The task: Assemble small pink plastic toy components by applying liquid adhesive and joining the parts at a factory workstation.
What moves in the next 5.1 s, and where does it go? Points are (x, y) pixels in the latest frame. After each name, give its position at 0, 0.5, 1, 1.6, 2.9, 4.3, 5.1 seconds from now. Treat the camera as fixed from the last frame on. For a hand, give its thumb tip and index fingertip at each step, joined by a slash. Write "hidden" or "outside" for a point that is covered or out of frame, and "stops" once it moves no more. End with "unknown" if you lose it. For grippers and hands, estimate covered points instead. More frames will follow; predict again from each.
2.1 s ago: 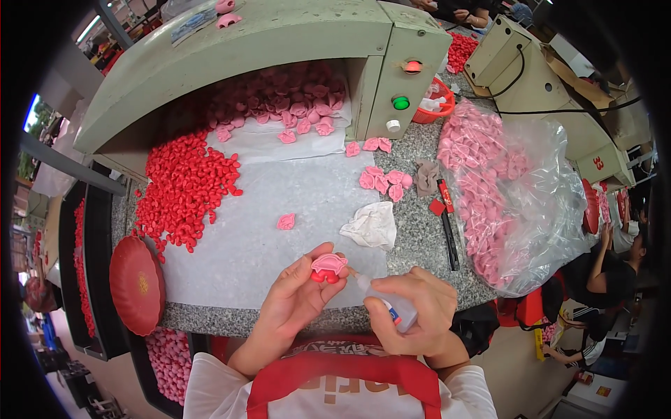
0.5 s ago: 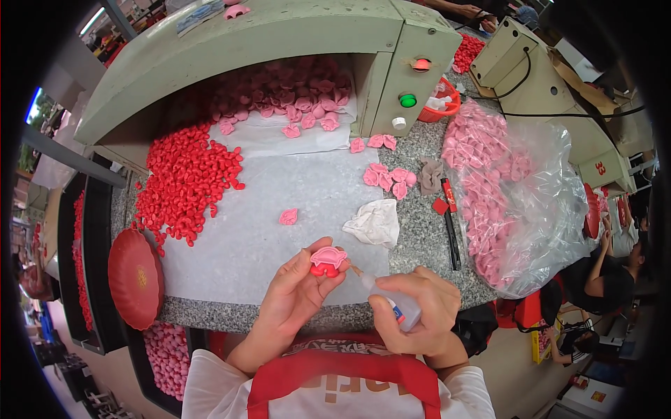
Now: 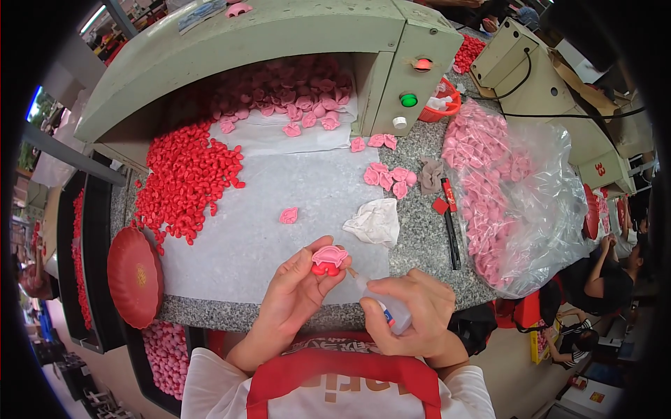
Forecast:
small clear glue bottle: (388, 308) (383, 314) (382, 316) (367, 319) (387, 316) (438, 206) (434, 207)
pink toy half-shell: (399, 190) (399, 190) (399, 190) (399, 190) (399, 190) (399, 190) (383, 232)
right hand: (375, 297)/(382, 284) (372, 302)/(379, 290) (371, 302)/(381, 290) (360, 306)/(370, 291) (371, 306)/(382, 291) (431, 213)/(443, 205) (394, 268)/(386, 258)

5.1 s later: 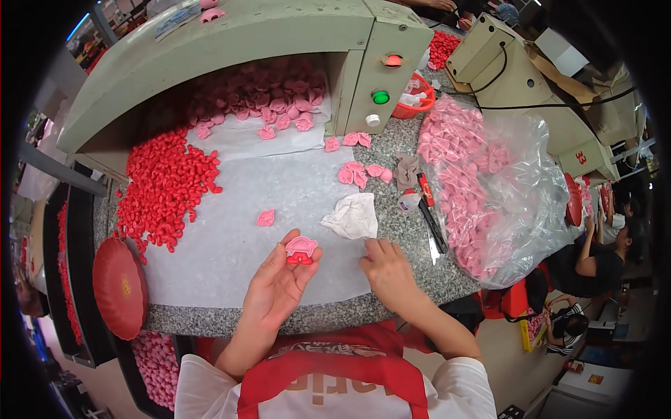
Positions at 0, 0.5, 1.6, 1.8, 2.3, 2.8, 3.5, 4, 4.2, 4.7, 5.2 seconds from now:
pink toy half-shell with red feet: (301, 249) (303, 249) (309, 262) (311, 266) (313, 268) (315, 269) (326, 271) (328, 272) (330, 272) (327, 275) (323, 271)
pink toy half-shell: (361, 231) (351, 257) (316, 262) (317, 266) (320, 268) (322, 270) (324, 280) (324, 280) (326, 279) (324, 281) (320, 278)
left hand: (275, 245)/(297, 232) (275, 245)/(301, 234) (305, 277)/(304, 244) (311, 280)/(305, 249) (324, 289)/(315, 248) (324, 287)/(317, 248) (313, 283)/(320, 258) (318, 282)/(323, 262) (323, 282)/(324, 258) (325, 289)/(325, 264) (317, 283)/(315, 258)
right hand: (374, 266)/(366, 256) (353, 264)/(361, 251) (323, 278)/(330, 253) (324, 282)/(332, 256) (328, 280)/(335, 259) (329, 282)/(338, 265) (337, 283)/(340, 266) (339, 279)/(343, 270) (341, 278)/(345, 269) (339, 280)/(344, 271) (326, 291)/(337, 267)

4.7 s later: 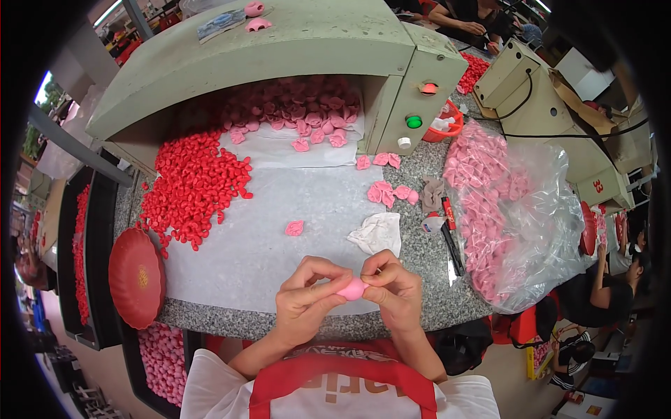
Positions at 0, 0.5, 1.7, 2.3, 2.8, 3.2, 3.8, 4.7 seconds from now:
pink toy half-shell with red feet: (352, 287) (348, 283) (344, 283) (345, 298) (343, 331) (351, 306) (367, 278) (368, 276)
pink toy half-shell: (352, 292) (349, 290) (344, 277) (345, 293) (343, 326) (352, 301) (361, 278) (363, 277)
left hand: (348, 300)/(351, 277) (342, 294)/(342, 271) (321, 265)/(340, 265) (324, 283)/(354, 284) (334, 317)/(352, 315) (340, 293)/(350, 297) (353, 288)/(352, 276) (354, 285)/(355, 274)
right hand: (362, 292)/(368, 285) (348, 302)/(362, 281) (351, 286)/(342, 258) (351, 305)/(343, 282) (350, 337)/(348, 319) (352, 321)/(359, 296) (377, 285)/(371, 275) (378, 280)/(361, 268)

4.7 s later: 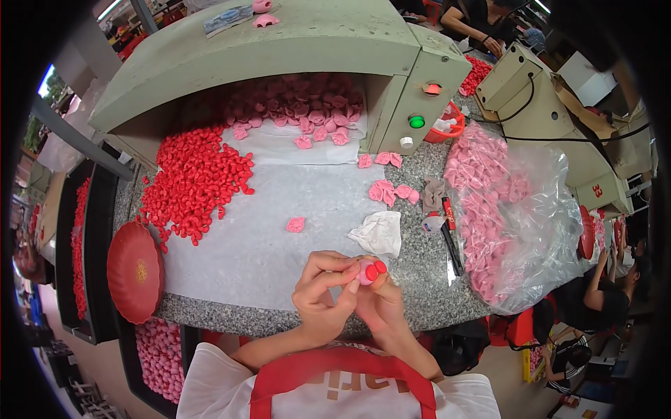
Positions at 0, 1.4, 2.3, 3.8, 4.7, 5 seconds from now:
pink toy half-shell with red feet: (370, 272) (354, 274) (410, 279) (399, 265) (375, 240) (365, 239)
pink toy half-shell: (365, 273) (355, 268) (411, 274) (394, 268) (374, 245) (364, 244)
left hand: (356, 281)/(358, 270) (340, 278)/(342, 268) (401, 141)/(403, 144) (392, 274)/(397, 251) (357, 240)/(367, 230) (343, 231)/(366, 227)
right hand: (380, 277)/(363, 264) (355, 289)/(366, 266) (405, 296)/(422, 271) (414, 268)/(389, 256) (373, 256)/(380, 237) (366, 257)/(379, 238)

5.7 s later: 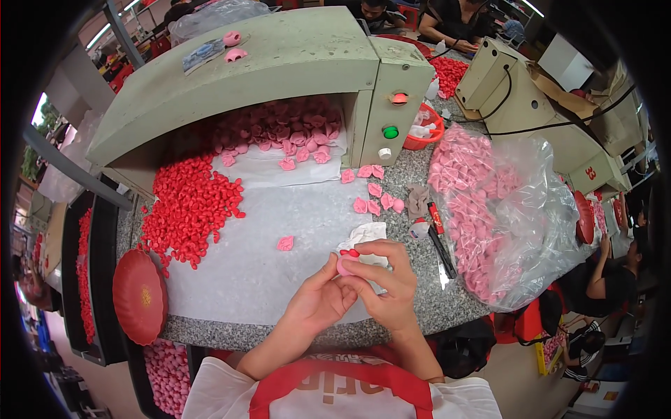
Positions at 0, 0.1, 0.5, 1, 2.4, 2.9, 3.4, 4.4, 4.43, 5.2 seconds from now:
pink toy half-shell with red feet: (347, 262) (353, 264) (347, 269) (353, 278) (342, 290) (337, 282) (329, 270) (201, 250) (177, 258) (130, 312)
pink toy half-shell: (345, 267) (352, 268) (348, 273) (353, 283) (342, 294) (338, 285) (327, 265) (201, 250) (178, 258) (130, 311)
left hand: (325, 254)/(346, 254) (331, 262)/(347, 261) (341, 283)/(337, 258) (339, 288)/(341, 272) (339, 304)/(335, 278) (336, 298)/(333, 276) (305, 255)/(333, 262) (196, 256)/(193, 249) (176, 257)/(171, 252) (251, 129)/(242, 124)
right hand: (354, 272)/(356, 254) (357, 272)/(361, 255) (355, 276)/(356, 260) (340, 298)/(353, 267) (337, 304)/(348, 291) (340, 290)/(346, 283) (357, 254)/(343, 250) (317, 280)/(319, 254) (318, 281)/(320, 255) (331, 286)/(328, 275)

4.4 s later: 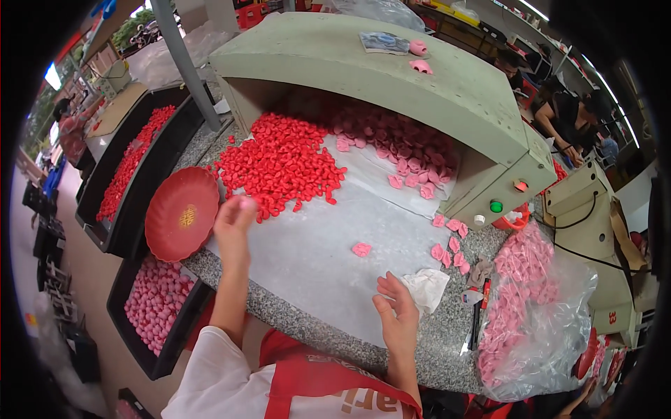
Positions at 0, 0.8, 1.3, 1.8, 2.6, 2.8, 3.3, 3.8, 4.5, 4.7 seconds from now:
pink toy half-shell with red feet: (246, 203) (166, 224) stops
pink toy half-shell: (246, 203) (166, 223) stops
pink toy half-shell: hidden hidden (307, 233) (367, 273) (382, 297) (383, 291) (381, 302) (385, 310) (380, 298) (375, 292)
small red toy foot piece: hidden hidden hidden (399, 273) (394, 305) (393, 303) (393, 306) (397, 313) (390, 301) (385, 294)
left hand: (250, 203)/(245, 194) (369, 128)/(364, 119) (305, 237)/(309, 215) (353, 279)/(368, 254) (381, 303)/(383, 286) (384, 302)/(385, 289) (378, 308)/(381, 295) (379, 314)/(382, 305) (313, 221)/(303, 192) (278, 192)/(265, 167)
right hand: (378, 297)/(389, 276) (382, 306)/(384, 296) (332, 210)/(336, 195) (395, 284)/(400, 264) (385, 316)/(398, 296) (383, 317)/(392, 300) (378, 318)/(391, 301) (382, 324)/(392, 307) (377, 307)/(387, 299) (373, 299)/(382, 292)

